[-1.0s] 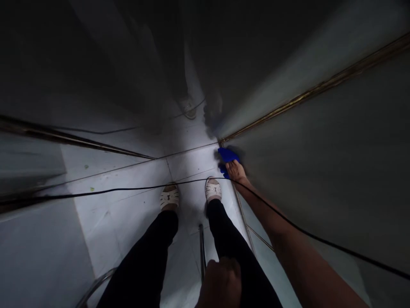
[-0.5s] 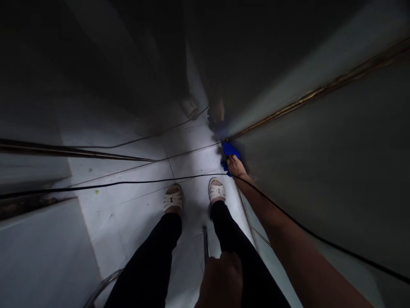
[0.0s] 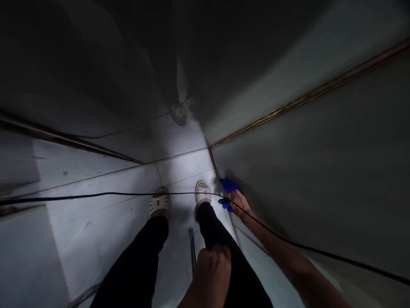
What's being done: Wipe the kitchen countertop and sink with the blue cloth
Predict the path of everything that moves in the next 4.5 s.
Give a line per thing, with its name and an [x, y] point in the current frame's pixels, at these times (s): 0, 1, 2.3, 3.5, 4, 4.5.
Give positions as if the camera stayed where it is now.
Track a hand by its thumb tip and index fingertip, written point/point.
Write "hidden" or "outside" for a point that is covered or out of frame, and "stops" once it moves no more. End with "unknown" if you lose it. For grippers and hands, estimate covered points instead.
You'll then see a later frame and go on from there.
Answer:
blue cloth: [229, 190] [228, 173] [235, 203] hidden hidden [247, 241]
left hand: [220, 264]/[225, 252] [215, 250]/[219, 240] [219, 253]/[223, 239] [220, 255]/[226, 248] [221, 257]/[225, 251] [226, 262]/[229, 256]
right hand: [229, 194]/[226, 193] [226, 182]/[221, 176] [232, 214]/[226, 205] unknown

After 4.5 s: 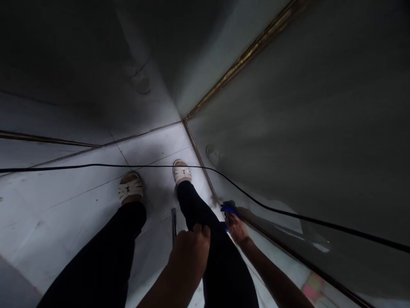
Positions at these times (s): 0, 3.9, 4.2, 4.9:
blue cloth: [227, 212] outside outside [280, 249]
right hand: [229, 223]/[221, 219] outside outside [276, 266]/[269, 255]

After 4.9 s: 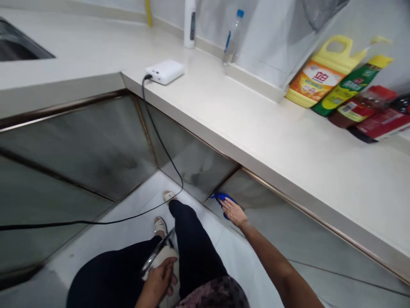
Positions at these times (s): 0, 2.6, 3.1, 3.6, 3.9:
blue cloth: [223, 200] hidden [243, 132] [213, 113] [221, 116]

